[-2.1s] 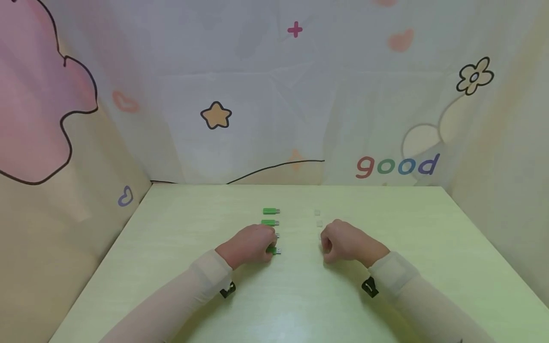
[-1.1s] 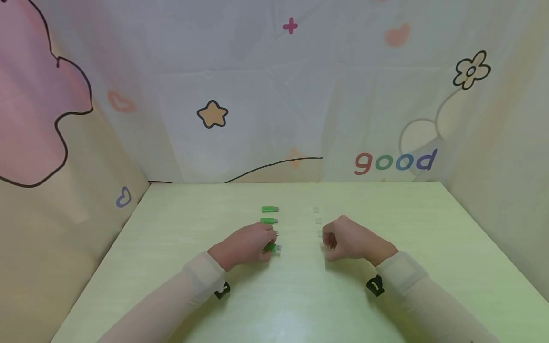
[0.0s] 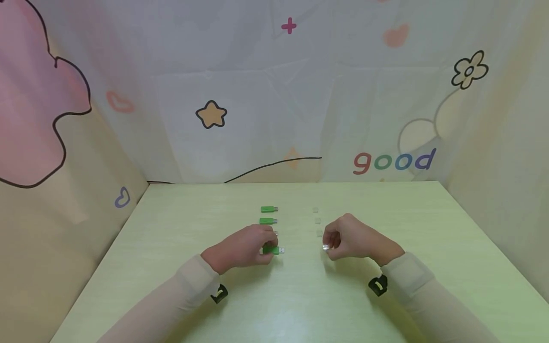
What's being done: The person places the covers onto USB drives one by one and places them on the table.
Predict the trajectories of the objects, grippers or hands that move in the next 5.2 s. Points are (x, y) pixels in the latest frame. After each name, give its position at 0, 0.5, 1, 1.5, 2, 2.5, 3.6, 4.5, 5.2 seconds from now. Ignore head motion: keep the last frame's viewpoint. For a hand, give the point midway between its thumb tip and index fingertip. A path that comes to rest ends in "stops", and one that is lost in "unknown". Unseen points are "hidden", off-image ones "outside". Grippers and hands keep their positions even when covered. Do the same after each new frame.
green USB drive: (273, 251) (277, 252) (282, 249) (284, 247) (286, 248) (287, 248) stops
clear USB cap: (326, 247) (320, 246) (312, 246) (305, 246) (303, 247) stops
left hand: (273, 248) (277, 250) (281, 249) (283, 247) (284, 247) (285, 247) (286, 246) stops
right hand: (327, 247) (320, 246) (311, 246) (305, 246) (302, 246) stops

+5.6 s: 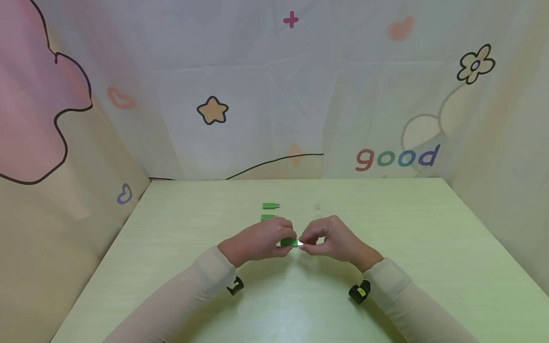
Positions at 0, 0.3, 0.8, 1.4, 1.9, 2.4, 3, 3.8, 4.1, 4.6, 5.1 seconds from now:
left hand: (289, 243) (292, 243) (293, 242) (293, 238) (293, 237) (294, 237) (292, 232) (274, 226) stops
right hand: (301, 243) (301, 244) (300, 242) (300, 236) (301, 235) (301, 236) (303, 231) (323, 224) stops

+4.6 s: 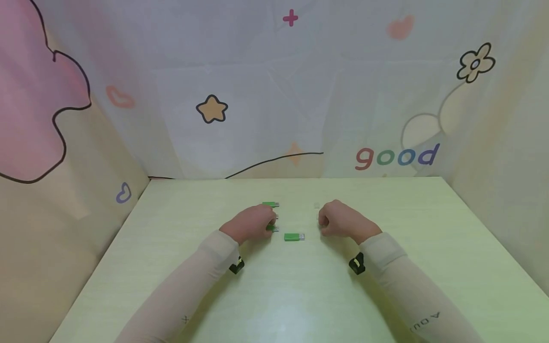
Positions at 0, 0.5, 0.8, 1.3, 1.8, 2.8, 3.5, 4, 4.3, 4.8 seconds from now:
green USB drive: (271, 228) (271, 227) (271, 228) (270, 227) (268, 228) (268, 227) (272, 229) (278, 230) (281, 230) (284, 232)
clear USB cap: (322, 228) (321, 227) (322, 227) (322, 227) (323, 227) (321, 227) (316, 228) (313, 228) (310, 229) (308, 231)
left hand: (271, 228) (271, 228) (271, 228) (271, 228) (269, 228) (271, 228) (275, 228) (280, 230) (282, 230) (285, 232)
right hand: (324, 226) (322, 227) (323, 226) (324, 227) (324, 226) (319, 226) (315, 228) (311, 227) (309, 228) (307, 230)

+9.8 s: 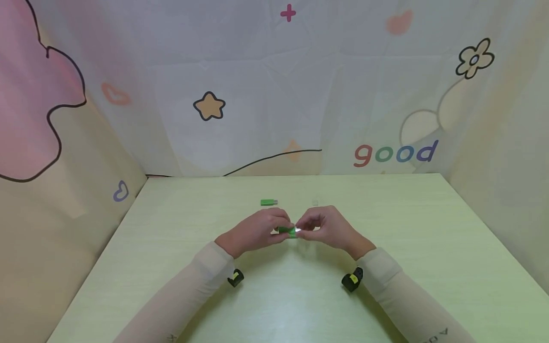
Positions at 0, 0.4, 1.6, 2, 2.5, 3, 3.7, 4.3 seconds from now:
left hand: (291, 231) (288, 225) (289, 224) (289, 224) (287, 224) (285, 214) (273, 210) (269, 214)
right hand: (296, 229) (298, 223) (298, 224) (299, 223) (300, 222) (305, 213) (316, 210) (316, 212)

